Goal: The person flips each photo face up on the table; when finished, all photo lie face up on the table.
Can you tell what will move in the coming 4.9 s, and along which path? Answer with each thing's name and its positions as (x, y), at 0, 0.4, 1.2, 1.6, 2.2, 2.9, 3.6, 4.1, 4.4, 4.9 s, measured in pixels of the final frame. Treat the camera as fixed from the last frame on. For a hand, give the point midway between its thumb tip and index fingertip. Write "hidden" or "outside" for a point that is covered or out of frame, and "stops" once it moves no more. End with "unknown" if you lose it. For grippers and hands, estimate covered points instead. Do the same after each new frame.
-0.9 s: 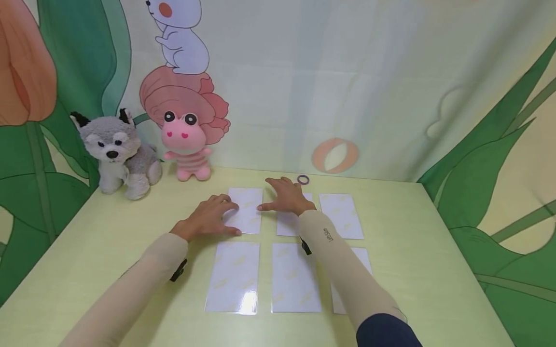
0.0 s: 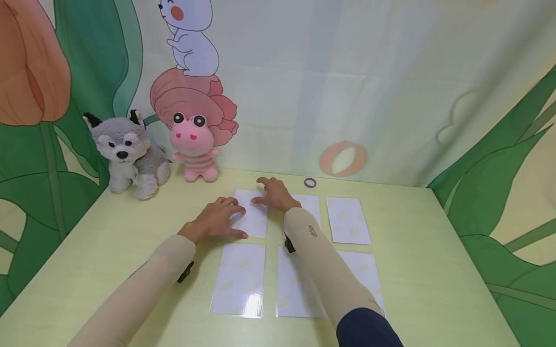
potted monstera photo: (250, 213) (250, 213) (250, 211) (250, 204) (251, 191) (249, 192) (249, 182) (248, 181) (250, 184) (250, 193)
left hand: (248, 220) (249, 220) (249, 219) (255, 214) (262, 203) (253, 189) (249, 178) (246, 176) (245, 175) (241, 165)
right hand: (257, 189) (261, 178) (261, 189) (263, 184) (264, 172) (264, 166) (263, 174) (265, 177) stops

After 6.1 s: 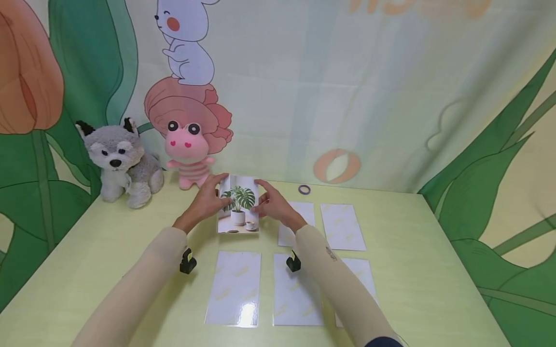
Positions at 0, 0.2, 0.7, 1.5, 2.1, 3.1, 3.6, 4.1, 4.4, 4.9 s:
potted monstera photo: (238, 204) (238, 204) (238, 212) (240, 218) stops
left hand: (234, 186) (234, 187) (236, 194) (240, 203) (239, 204) (273, 212) (288, 229) stops
right hand: (255, 194) (254, 201) (253, 214) (255, 220) (254, 221) (295, 200) (304, 203) (302, 203) (302, 202) (303, 196)

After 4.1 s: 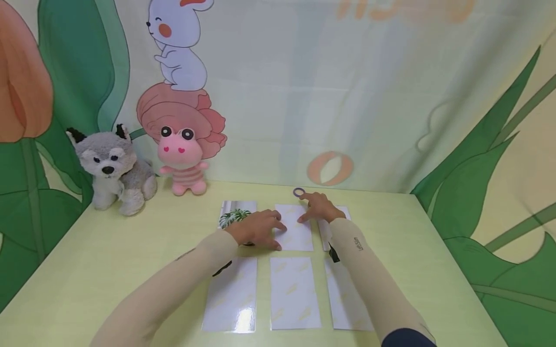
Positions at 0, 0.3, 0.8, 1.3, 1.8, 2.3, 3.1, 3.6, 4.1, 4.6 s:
woman portrait photo: (294, 227) (294, 227) (294, 226) (294, 225) (294, 225) (294, 221) (296, 207) (293, 204) (288, 209) (288, 207)
left hand: (283, 235) (283, 235) (283, 235) (283, 234) (283, 234) (288, 230) (302, 217) (295, 202) (291, 197) (288, 195)
right hand: (298, 206) (298, 205) (298, 199) (301, 196) (297, 201) (299, 198) (303, 185) (304, 181) (301, 180) (300, 179)

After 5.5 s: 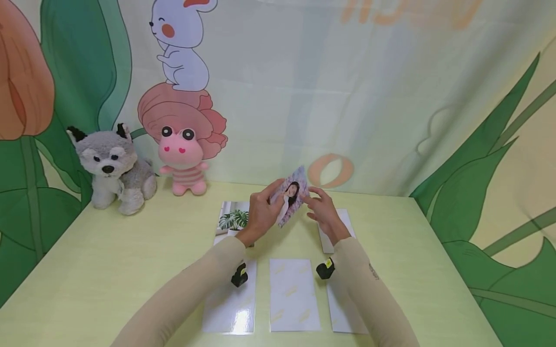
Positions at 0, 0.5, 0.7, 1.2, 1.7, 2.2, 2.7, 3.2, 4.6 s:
woman portrait photo: (290, 196) (287, 194) (286, 195) (287, 200) (290, 208) (288, 218) (284, 223) (286, 221) (284, 228)
left hand: (283, 186) (279, 183) (277, 184) (277, 185) (279, 182) (281, 188) (280, 195) (282, 196) (281, 206)
right hand: (303, 190) (301, 190) (300, 191) (301, 193) (303, 195) (297, 196) (293, 199) (294, 199) (294, 226)

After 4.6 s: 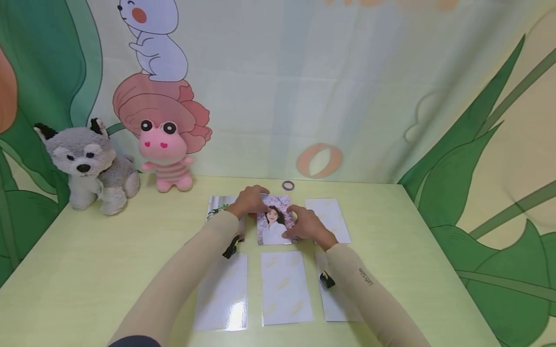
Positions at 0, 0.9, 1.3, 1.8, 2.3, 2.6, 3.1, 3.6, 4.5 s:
dark jungle plant photo: (328, 221) (328, 221) (328, 221) (328, 221) (328, 221) (327, 221) (328, 219) (329, 218) (331, 203)
left hand: (271, 199) (268, 199) (272, 198) (302, 214) (315, 228) (314, 230) (314, 230) (314, 230) (331, 216)
right hand: (284, 218) (283, 219) (297, 206) (330, 199) (332, 199) (329, 198) (331, 193) (328, 194) (336, 183)

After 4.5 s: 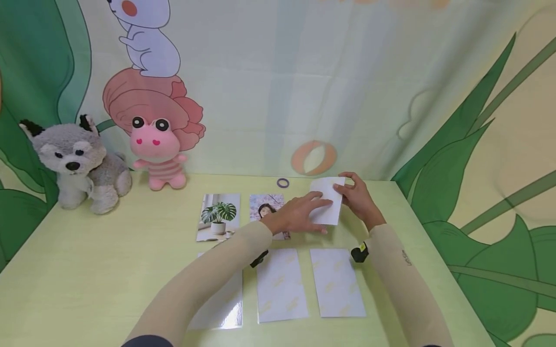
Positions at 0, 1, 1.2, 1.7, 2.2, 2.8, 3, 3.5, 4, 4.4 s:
dark jungle plant photo: (326, 200) (319, 198) (318, 199) (314, 203) (316, 201) (316, 192) (315, 191) (315, 190) (317, 197) (317, 206)
left hand: (326, 213) (322, 198) (321, 198) (318, 197) (316, 192) (311, 182) (309, 181) (307, 180) (301, 172) (307, 178)

